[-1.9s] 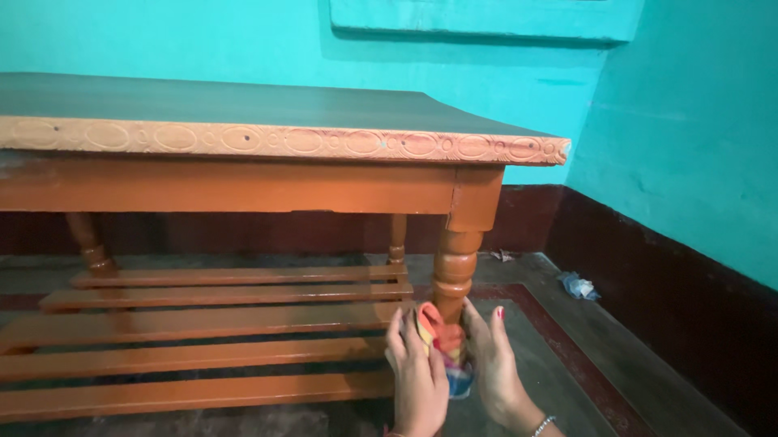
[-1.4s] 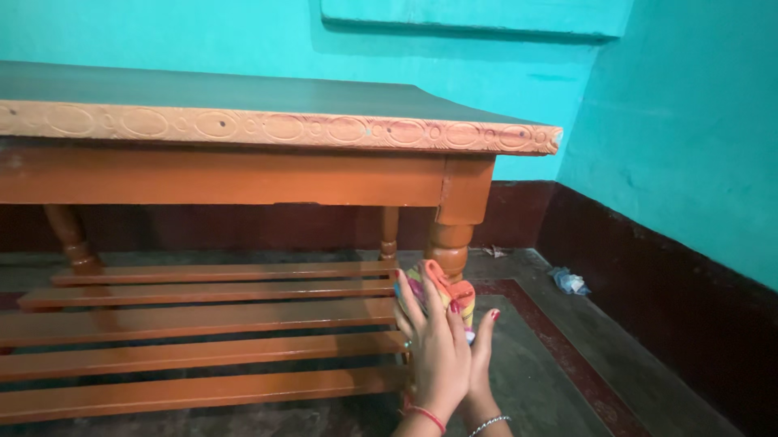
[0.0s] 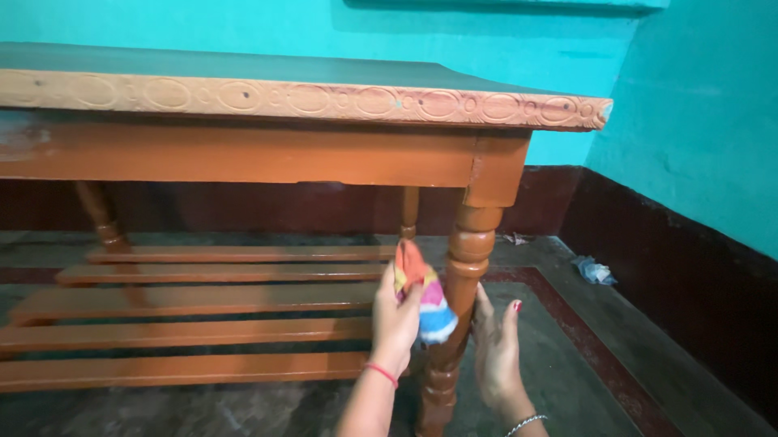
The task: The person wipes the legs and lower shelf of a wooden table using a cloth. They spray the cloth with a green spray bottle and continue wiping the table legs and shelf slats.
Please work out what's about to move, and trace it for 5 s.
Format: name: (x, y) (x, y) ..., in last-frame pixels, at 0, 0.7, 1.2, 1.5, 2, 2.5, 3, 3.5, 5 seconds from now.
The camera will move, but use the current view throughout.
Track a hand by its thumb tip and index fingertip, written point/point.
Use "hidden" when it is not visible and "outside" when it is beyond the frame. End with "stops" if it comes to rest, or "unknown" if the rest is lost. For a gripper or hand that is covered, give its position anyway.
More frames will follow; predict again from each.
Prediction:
multicolored striped cloth: (423, 294) (452, 322) (437, 376) (479, 295) (477, 298) (474, 339) (449, 397) (503, 371) (484, 365)
left hand: (421, 283)/(410, 254) (440, 309)/(447, 291) (434, 364)/(424, 333) (475, 329)/(483, 287) (473, 342)/(497, 303) (479, 380)/(492, 345) (451, 435)/(468, 406) (491, 393)/(489, 363) (451, 329)/(440, 306)
right hand: (518, 303)/(473, 284) (518, 310)/(471, 286) (518, 313)/(471, 291) (525, 311)/(479, 287) (545, 317)/(482, 295) (541, 346)/(482, 322) (490, 400)/(458, 388) (500, 382)/(523, 352) (479, 316)/(464, 325)

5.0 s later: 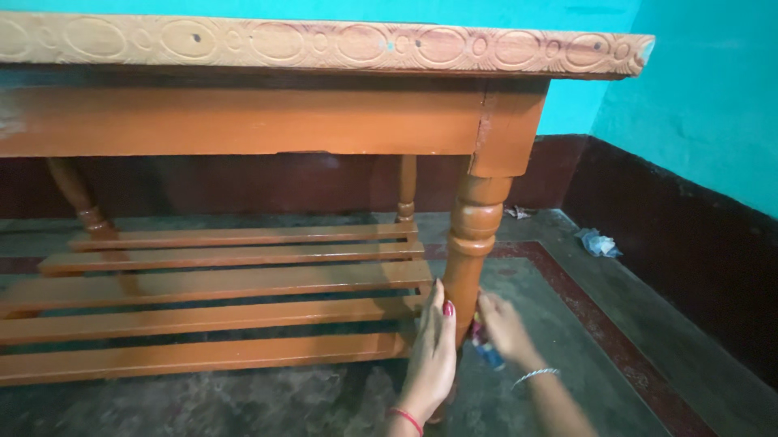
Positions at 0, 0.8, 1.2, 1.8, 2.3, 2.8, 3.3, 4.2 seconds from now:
multicolored striped cloth: (484, 342) (482, 291) (481, 325) (479, 348) (496, 335) (476, 293) (462, 354) (460, 358)
left hand: (447, 307)/(436, 283) (401, 290)/(399, 271) (430, 307)/(451, 318) (442, 339)/(440, 321) (410, 351)/(433, 350) (417, 331)/(433, 314) (434, 362)/(445, 347) (441, 380)/(435, 360)
right hand: (479, 291)/(464, 300) (496, 248)/(472, 250) (491, 293)/(465, 297) (494, 333)/(472, 349) (492, 346)/(520, 329) (451, 302)/(513, 278) (437, 361)/(494, 349) (449, 356)/(467, 342)

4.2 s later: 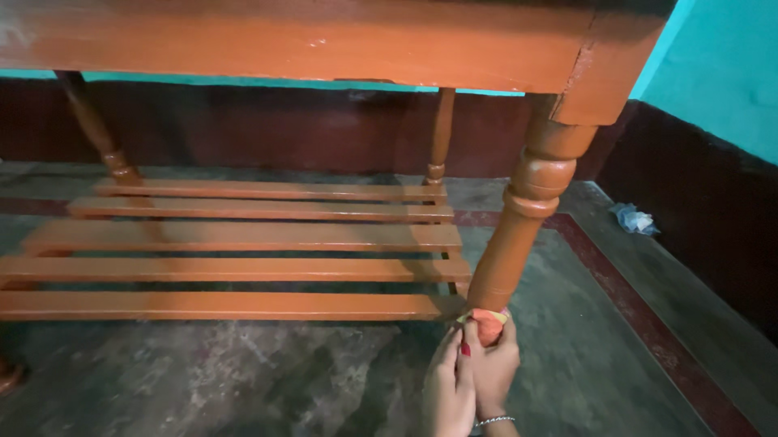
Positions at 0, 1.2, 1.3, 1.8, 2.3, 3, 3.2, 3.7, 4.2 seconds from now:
multicolored striped cloth: (484, 325) (457, 321) (459, 321) (466, 332) (462, 312) (457, 335) (462, 319) (452, 331) (456, 347)
left hand: (464, 345)/(457, 325) (486, 338)/(446, 307) (499, 353)/(445, 309) (470, 343)/(457, 299) (480, 357)/(459, 298) (481, 383)/(449, 317) (494, 370)/(455, 309) (473, 355)/(455, 318) (486, 382)/(454, 337)
right hand: (472, 321)/(492, 309) (518, 286)/(493, 267) (520, 289)/(487, 275) (520, 300)/(499, 282) (522, 298)/(500, 280) (525, 299)/(502, 281) (532, 299)/(504, 283) (521, 302)/(498, 281) (513, 291)/(490, 278)

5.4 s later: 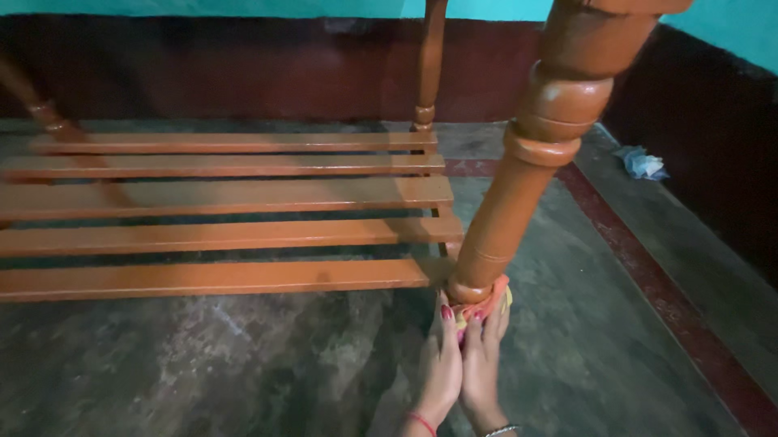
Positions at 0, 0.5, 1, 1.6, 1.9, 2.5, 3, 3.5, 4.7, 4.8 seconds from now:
multicolored striped cloth: (479, 311) (486, 318) (473, 323) (490, 338) (468, 329) (475, 353) (458, 367) (457, 330) (456, 347) (449, 352)
right hand: (477, 313)/(499, 284) (490, 277)/(472, 273) (489, 302)/(494, 282) (507, 327)/(518, 311) (487, 310)/(481, 293) (485, 318)/(473, 308) (468, 346)/(479, 333) (457, 330)/(476, 309) (447, 343)/(450, 331) (444, 351)/(447, 337)

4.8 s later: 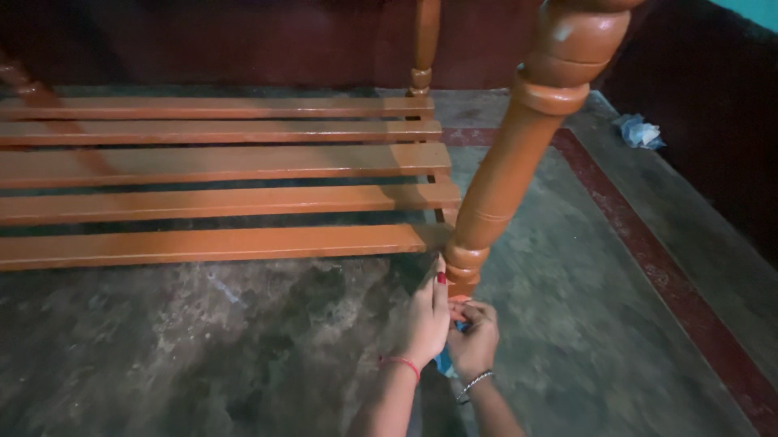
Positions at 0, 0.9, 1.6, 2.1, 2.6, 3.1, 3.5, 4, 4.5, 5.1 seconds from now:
multicolored striped cloth: (455, 320) (460, 308) (446, 351) (406, 280) (433, 274) (439, 307) (436, 332) (449, 319) (437, 350) (448, 314)
left hand: (441, 273)/(442, 254) (438, 277)/(442, 254) (443, 328)/(425, 297) (423, 286)/(392, 258) (421, 272)/(417, 251) (418, 274)/(424, 265) (422, 301)/(421, 286) (427, 286)/(424, 251) (430, 328)/(416, 300) (456, 292)/(437, 282)
right hand: (450, 319)/(453, 305) (451, 309)/(454, 291) (464, 313)/(451, 314) (450, 235)/(472, 212) (448, 236)/(459, 214) (452, 240)/(464, 220) (454, 239)/(470, 214) (458, 239)/(471, 217) (462, 242)/(473, 219) (462, 248)/(476, 225)

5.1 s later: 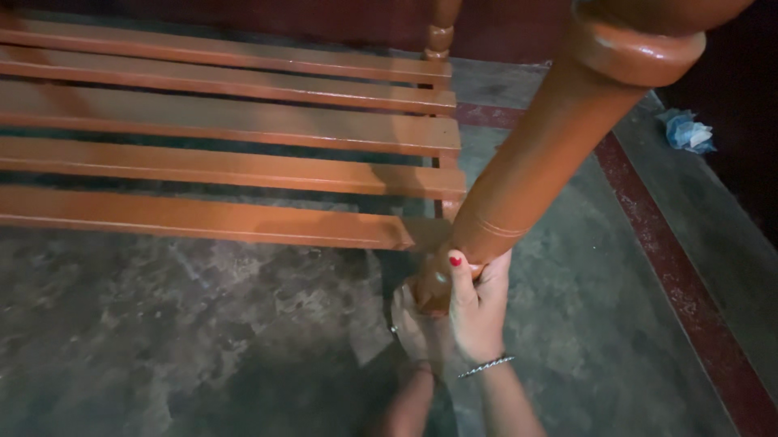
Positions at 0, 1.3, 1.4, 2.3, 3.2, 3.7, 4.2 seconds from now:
multicolored striped cloth: (433, 316) (437, 333) (431, 338) (442, 381) (455, 312) (457, 338) (454, 315)
left hand: (444, 293)/(425, 277) (454, 308)/(425, 285) (450, 318)/(425, 281) (440, 359)/(449, 325) (437, 295)/(438, 270) (443, 304)/(440, 280) (450, 301)/(435, 271)
right hand: (457, 252)/(477, 226) (455, 252)/(474, 226) (456, 254)/(474, 225) (455, 256)/(477, 222) (427, 306)/(470, 292) (436, 323)/(447, 290) (435, 309)/(446, 315)

